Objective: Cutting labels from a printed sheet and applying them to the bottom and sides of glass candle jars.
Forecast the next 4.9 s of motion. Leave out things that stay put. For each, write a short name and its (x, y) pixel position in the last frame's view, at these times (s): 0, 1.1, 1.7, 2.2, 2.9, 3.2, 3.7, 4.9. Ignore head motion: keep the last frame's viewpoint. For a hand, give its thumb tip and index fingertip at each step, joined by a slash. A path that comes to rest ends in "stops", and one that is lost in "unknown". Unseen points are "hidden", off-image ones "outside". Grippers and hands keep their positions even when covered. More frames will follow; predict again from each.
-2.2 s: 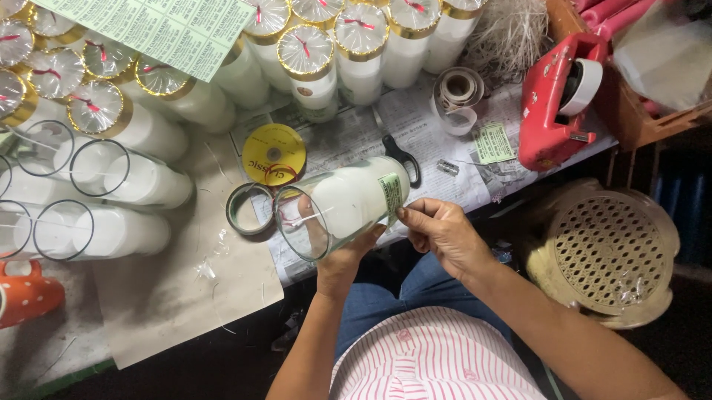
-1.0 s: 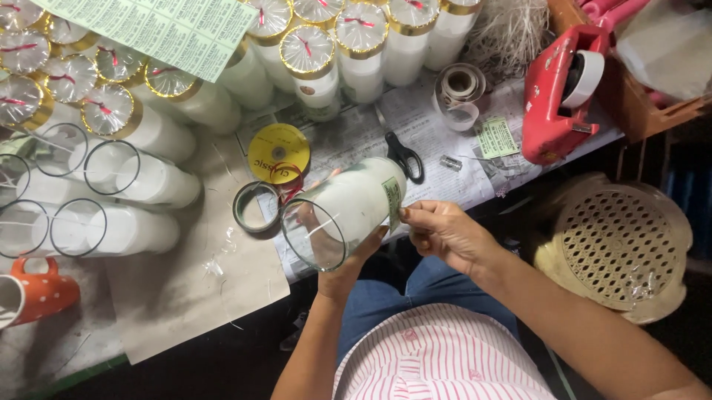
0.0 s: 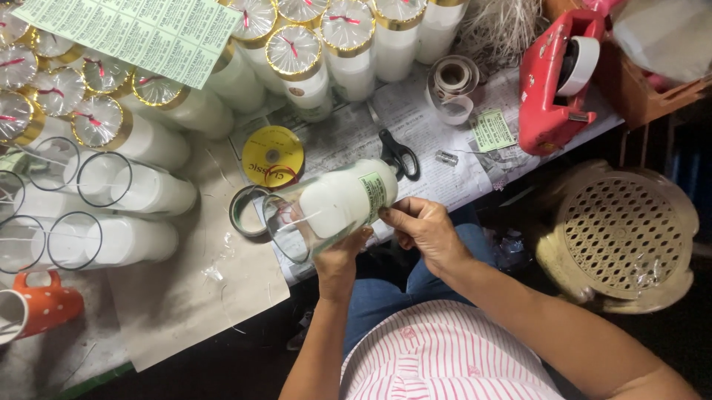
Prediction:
glass jar with white candle: (332, 208) (337, 173) (353, 156) stops
roll of round stickers: (453, 78) (453, 78) (453, 78) (453, 78) (455, 65) (453, 62) (453, 77) (453, 77)
small round sticker: hidden hidden hidden hidden hidden hidden (465, 109) (425, 192)
left hand: (382, 222)/(299, 192) (354, 193)/(323, 154) (339, 216)/(319, 178) (424, 129)/(422, 127) (448, 89)/(447, 85) (446, 83)/(448, 76) (462, 130)/(463, 112) (367, 189)/(331, 127)
right hand: (380, 208)/(388, 217) (414, 222)/(420, 222) (457, 133)/(455, 135) (449, 126)/(449, 121) (453, 85)/(453, 79) (461, 70)/(458, 68) (481, 109)/(474, 100) (438, 192)/(435, 187)

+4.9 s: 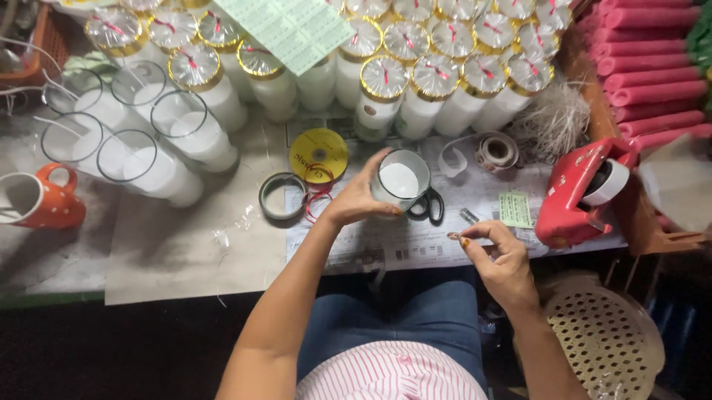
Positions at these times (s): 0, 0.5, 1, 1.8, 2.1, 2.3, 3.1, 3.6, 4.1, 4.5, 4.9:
glass jar with white candle: (398, 182) (413, 211) (406, 216) (398, 185) stops
small round sticker: (454, 236) (422, 202) (415, 204) hidden hidden hidden hidden hidden hidden hidden hidden
roll of gold tape: (284, 198) (284, 198) (284, 198) (284, 198) (288, 191) (270, 191) (389, 268) (397, 267) (402, 259) (394, 249) (383, 242)
left hand: (401, 214)/(388, 149) (412, 178)/(421, 188) (404, 182)/(414, 193) (391, 210)/(381, 163) (290, 218)/(288, 207) (266, 205)/(267, 200) (369, 265)/(378, 261) (384, 265)/(391, 258) (398, 270)/(399, 270) (415, 274)/(405, 269) (407, 263)/(398, 260)
right hand: (465, 240)/(464, 235) (433, 194)/(430, 197) (418, 200)/(420, 199) (384, 209)/(420, 160) (384, 212)/(422, 161) (392, 218)/(427, 168) (411, 266)/(399, 258) (414, 266)/(409, 262) (433, 241)/(426, 235) (427, 254)/(421, 246) (431, 250)/(426, 249)

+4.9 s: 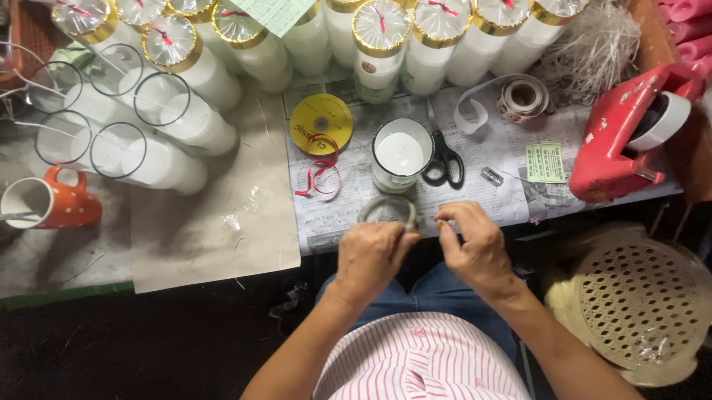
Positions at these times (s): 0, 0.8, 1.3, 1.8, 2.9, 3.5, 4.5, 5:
roll of gold tape: (389, 217) (378, 223) (376, 217) (308, 164) (315, 156) (318, 158) (321, 132) (333, 171)
left hand: (416, 237)/(407, 235) (406, 238)/(396, 233) (394, 239)/(382, 240) (342, 185)/(327, 185) (345, 179)/(332, 176) (347, 184)/(334, 181) (366, 163)/(347, 160) (387, 183)/(364, 188)
right hand: (442, 221)/(437, 220) (425, 228)/(420, 226) (428, 204)/(431, 204) (443, 180)/(449, 181) (442, 159)/(444, 158) (429, 178)/(434, 154) (397, 196)/(412, 120) (395, 209)/(425, 125)

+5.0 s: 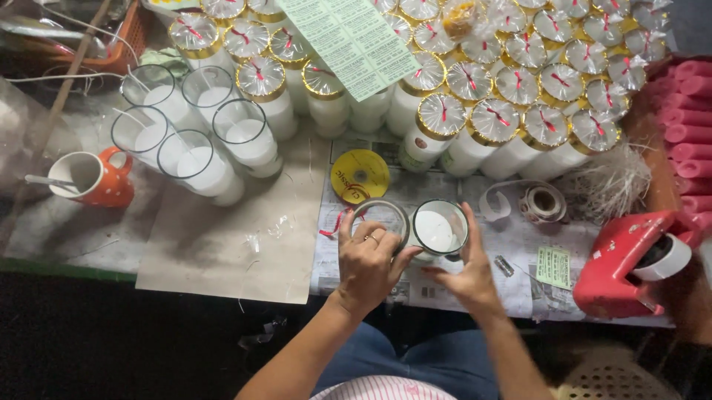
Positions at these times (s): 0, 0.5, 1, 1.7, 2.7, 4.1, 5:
glass jar with white candle: (437, 231) (432, 234) (430, 231) stops
roll of gold tape: (379, 224) (370, 194) (392, 183) (375, 222) (391, 189) (383, 168) (374, 202)
left hand: (421, 248)/(398, 246) (389, 228)/(375, 224) (404, 217)/(393, 210) (407, 245)/(394, 243) (399, 217)/(391, 210) (390, 199)/(382, 192) (401, 232)/(388, 227)
right hand: (418, 272)/(463, 205) (402, 248)/(462, 214) (415, 261)/(447, 199) (400, 258)/(460, 213) (411, 270)/(436, 203) (407, 257)/(459, 211) (424, 270)/(453, 206)

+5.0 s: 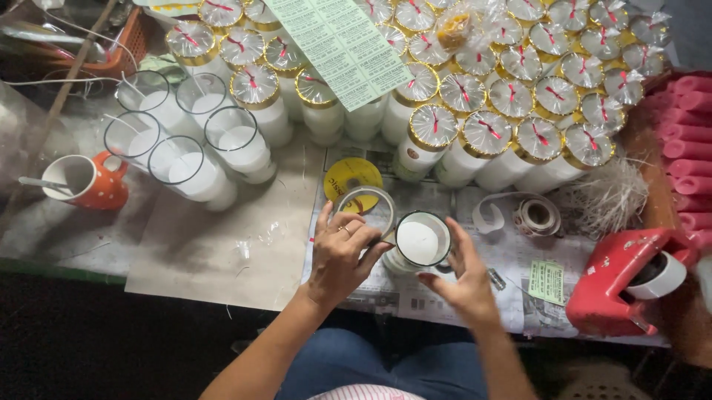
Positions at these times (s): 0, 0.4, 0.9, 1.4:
roll of gold tape: (365, 212) (364, 229) (365, 174) (390, 188)
left hand: (391, 244)/(379, 238) (396, 255)/(385, 252) (371, 209)/(365, 203) (396, 219)/(389, 212)
right hand: (415, 282)/(446, 218) (393, 259)/(453, 223) (394, 263)/(445, 221) (414, 275)/(428, 208)

